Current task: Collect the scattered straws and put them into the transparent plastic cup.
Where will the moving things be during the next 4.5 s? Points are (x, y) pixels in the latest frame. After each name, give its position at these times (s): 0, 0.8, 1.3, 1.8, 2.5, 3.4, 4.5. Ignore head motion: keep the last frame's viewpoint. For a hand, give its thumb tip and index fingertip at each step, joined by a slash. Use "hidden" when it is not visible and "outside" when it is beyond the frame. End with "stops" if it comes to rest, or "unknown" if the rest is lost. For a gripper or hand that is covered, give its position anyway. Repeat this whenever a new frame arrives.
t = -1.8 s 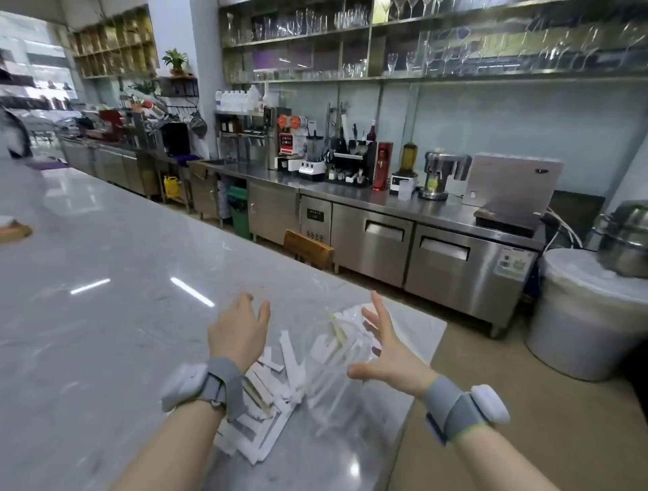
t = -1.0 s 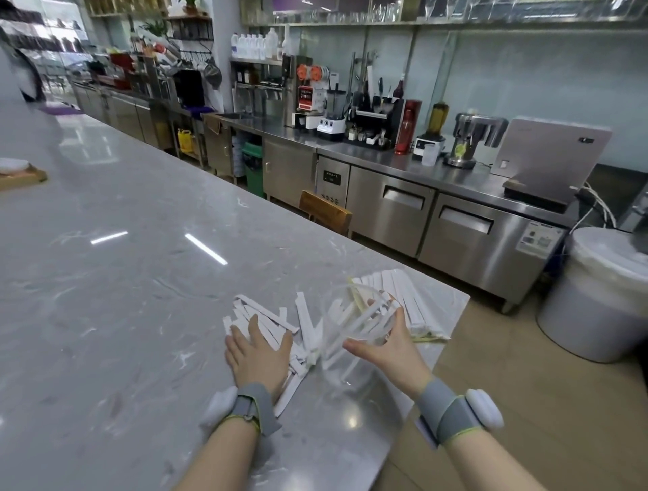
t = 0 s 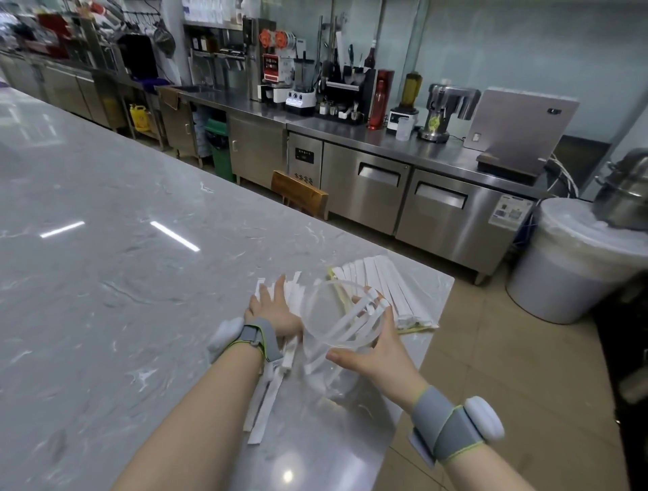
bunch of paper-wrapped straws: (276, 339) (263, 311) (247, 314) (257, 324) (256, 312) (293, 137) (346, 319)
left hand: (308, 324)/(280, 274) (262, 314)/(249, 303) (264, 299)/(251, 314) (266, 341)/(252, 339) (272, 309)/(255, 322) (314, 129)/(311, 146) (367, 250)/(374, 255)

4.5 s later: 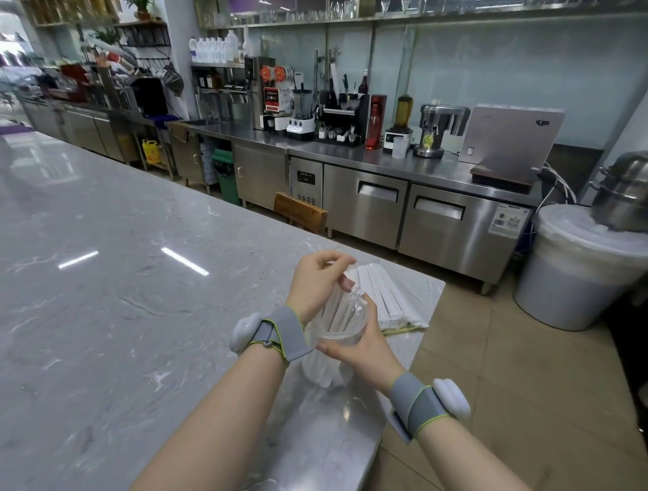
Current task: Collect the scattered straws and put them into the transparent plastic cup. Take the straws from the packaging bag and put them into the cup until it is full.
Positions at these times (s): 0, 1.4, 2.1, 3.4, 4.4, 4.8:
transparent plastic cup: (334, 342) (280, 310) stops
bunch of paper-wrapped straws: (336, 316) (283, 299) stops
yellow and clear straw packaging bag: (383, 298) (383, 298) (367, 299) (371, 300) (369, 306) (370, 309)
left hand: (351, 253)/(358, 257) (250, 258)/(248, 241) (351, 289)/(330, 285) (362, 335)/(362, 313) (358, 369)/(360, 357) (317, 345)/(314, 351)
right hand: (312, 346)/(349, 287) (298, 323)/(318, 269) (380, 285)/(399, 283) (406, 337)/(401, 313) (397, 362)/(405, 363) (409, 375)/(404, 355)

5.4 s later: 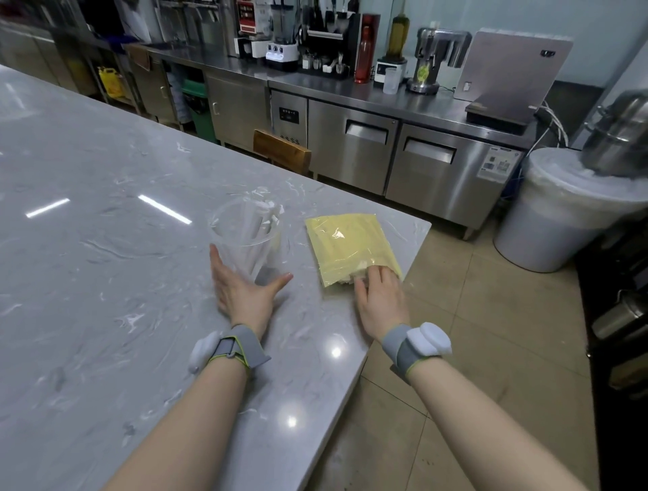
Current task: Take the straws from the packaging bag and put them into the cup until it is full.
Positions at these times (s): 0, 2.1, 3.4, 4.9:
transparent plastic cup: (247, 243) (297, 249) (298, 248) (295, 254)
bunch of paper-wrapped straws: (257, 233) (306, 238) (308, 238) hidden
yellow and clear straw packaging bag: (351, 248) (327, 235) (327, 251) (327, 251)
bunch of paper-wrapped straws: hidden (350, 265) (376, 290) (304, 218)
left hand: (290, 273)/(214, 243) (326, 275)/(263, 249) (329, 276)/(265, 248) (328, 272)/(274, 249)
right hand: (360, 275)/(366, 275) (346, 249)/(349, 251) (370, 306)/(372, 302) (303, 225)/(304, 228)

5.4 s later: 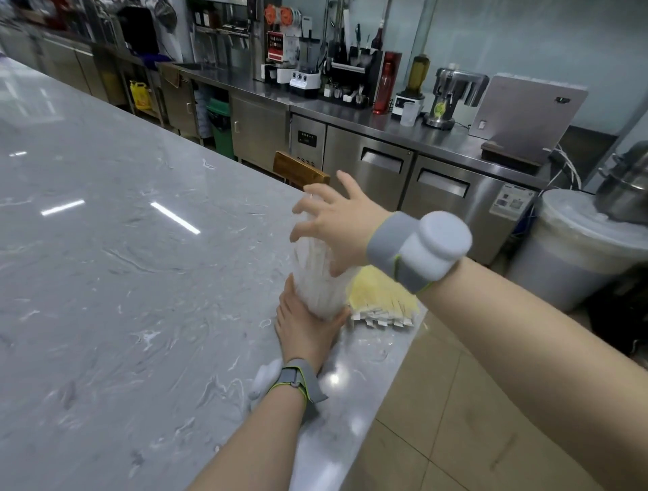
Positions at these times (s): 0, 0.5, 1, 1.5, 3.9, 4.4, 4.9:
yellow and clear straw packaging bag: (381, 294) (381, 294) (381, 294) (381, 294) hidden (382, 278) (384, 280)
right hand: (321, 268)/(285, 233) (305, 192)/(304, 178) (286, 233)/(285, 233) (311, 237)/(307, 219) unknown

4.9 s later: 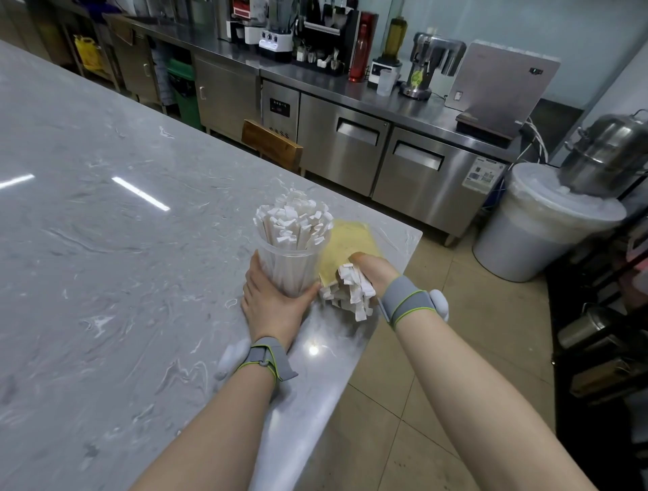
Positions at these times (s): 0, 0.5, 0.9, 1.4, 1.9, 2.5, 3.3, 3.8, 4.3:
transparent plastic cup: (291, 259) (290, 259) (289, 259) (289, 260) (290, 260) (291, 263) (292, 261) (286, 272) (294, 261)
yellow and clear straw packaging bag: (348, 255) (349, 259) (345, 273) (345, 273) (345, 273) (345, 273) (345, 273) (345, 273) (352, 259)
bunch of paper-wrapped straws: (354, 285) (361, 292) (367, 322) (378, 331) (353, 235) (336, 182) (289, 226) hidden hidden
left hand: (321, 283)/(255, 250) (320, 283)/(254, 250) (321, 283)/(254, 250) (322, 283)/(256, 250) (318, 285)/(254, 252) (322, 283)/(254, 251) (322, 280)/(259, 251) (309, 274)/(268, 253) (323, 282)/(258, 251)
right hand: (351, 264)/(356, 269) (344, 270)/(347, 269) (335, 294)/(347, 298) (353, 341)/(371, 334) (335, 209)/(348, 221) (305, 182)/(309, 176) (267, 184)/(241, 154) (238, 240)/(253, 188) (336, 290)/(331, 279)

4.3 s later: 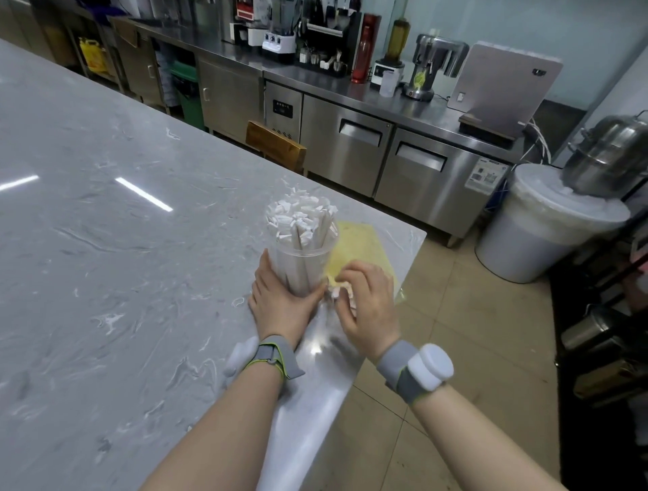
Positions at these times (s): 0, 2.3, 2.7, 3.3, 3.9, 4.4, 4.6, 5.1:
yellow and clear straw packaging bag: (360, 258) (352, 256) (355, 257) (358, 273) stops
bunch of paper-wrapped straws: hidden (357, 288) (362, 295) (367, 332) (367, 228) (350, 199) (333, 208) (316, 227)
right hand: (343, 289)/(338, 278) (350, 265)/(359, 268) (338, 276)/(336, 278) (352, 354)/(369, 349) (375, 230)/(373, 233) (356, 209)/(346, 211) (325, 216)/(321, 219) (306, 254)/(297, 220)

